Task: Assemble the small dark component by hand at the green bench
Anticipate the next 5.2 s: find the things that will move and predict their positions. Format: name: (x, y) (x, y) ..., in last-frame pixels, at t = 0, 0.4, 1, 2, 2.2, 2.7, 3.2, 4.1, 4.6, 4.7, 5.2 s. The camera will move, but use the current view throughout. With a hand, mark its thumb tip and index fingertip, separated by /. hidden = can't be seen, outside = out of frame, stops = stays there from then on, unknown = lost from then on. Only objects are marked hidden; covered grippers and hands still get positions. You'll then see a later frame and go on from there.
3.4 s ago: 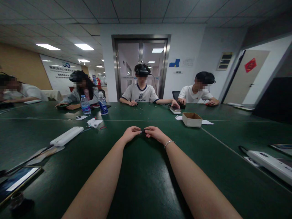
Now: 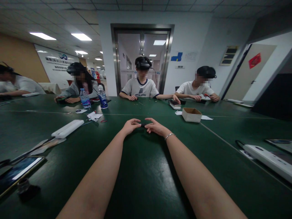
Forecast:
small dark component with round neck: (143, 126) (143, 126) (143, 126) (143, 126) (143, 125) (143, 125) (143, 126) (145, 125) (211, 147) stops
small dark component with round neck: (27, 189) (27, 189) (27, 189) (27, 189) (27, 189) (27, 189) (27, 189) (27, 189) (27, 189) (27, 189) (67, 159)
left hand: (142, 126)/(140, 122) (141, 126)/(141, 122) (141, 125)/(141, 122) (142, 126)/(141, 122) (142, 125)/(141, 122) (142, 126)/(140, 123) (142, 125)/(141, 123) (146, 121)/(143, 124) unknown
right hand: (145, 127)/(145, 120) (145, 125)/(145, 121) (145, 125)/(145, 122) (145, 129)/(144, 122) (145, 126)/(144, 122) (145, 126)/(144, 122) (145, 128)/(144, 121) (142, 129)/(145, 129) (209, 144)/(213, 142) (212, 145)/(214, 143) (213, 146)/(207, 141)

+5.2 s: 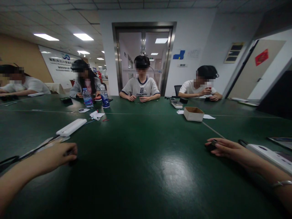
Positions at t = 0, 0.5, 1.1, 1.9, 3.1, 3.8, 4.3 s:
small dark component with round neck: (211, 146) (213, 148) (223, 156) stops
small dark component with round neck: (71, 156) (136, 122) (136, 122) (136, 121) (142, 121) stops
left hand: (77, 156)/(74, 158) (137, 125)/(137, 125) (140, 123)/(140, 122) (138, 118)/(137, 118) (140, 120)/(140, 125) (138, 117)/(138, 123) (140, 123)/(141, 121)
right hand: (215, 145)/(209, 140) (213, 146)/(212, 146) (226, 155)/(218, 148) (140, 125)/(141, 124) (143, 122)/(144, 121) (142, 123)/(144, 122) (143, 119)/(145, 125)

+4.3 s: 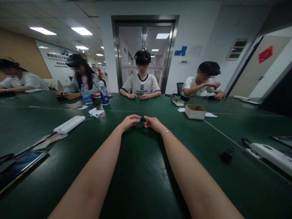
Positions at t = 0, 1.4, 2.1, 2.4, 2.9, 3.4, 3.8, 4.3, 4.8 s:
left hand: (140, 121)/(141, 118) (140, 117)/(137, 124) (141, 118)/(139, 123) (140, 121)/(140, 121) (141, 122)/(140, 121) (141, 120)/(139, 124) (141, 118)/(137, 124) stops
right hand: (144, 117)/(145, 122) (143, 125)/(142, 121) (142, 122)/(143, 121) (142, 122)/(143, 122) (142, 120)/(143, 122) (143, 121)/(143, 123) (143, 122)/(141, 121) stops

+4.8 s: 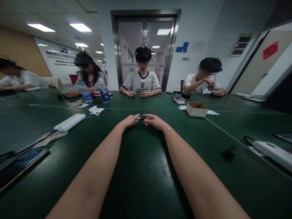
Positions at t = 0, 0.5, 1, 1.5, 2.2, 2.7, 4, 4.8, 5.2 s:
left hand: (141, 114)/(135, 121) (140, 115)/(135, 121) (141, 115)/(136, 122) (142, 115)/(138, 121) (142, 115)/(140, 121) (142, 115)/(140, 120) (142, 116)/(140, 122) (142, 121)/(139, 119) (143, 121)/(139, 118)
right hand: (144, 121)/(141, 116) (144, 122)/(142, 117) (143, 118)/(144, 119) (143, 116)/(144, 119) (143, 117)/(144, 119) (143, 118)/(144, 119) (143, 118)/(143, 119) (143, 117)/(144, 119) (143, 115)/(145, 121)

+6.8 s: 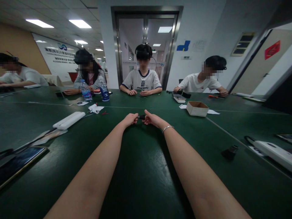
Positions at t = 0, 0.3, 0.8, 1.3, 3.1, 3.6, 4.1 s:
right hand: (142, 114)/(144, 119) (142, 116)/(143, 117) (141, 119)/(142, 119) (141, 119)/(142, 118) (143, 122)/(144, 119) (142, 122)/(143, 119) (139, 120)/(141, 117)

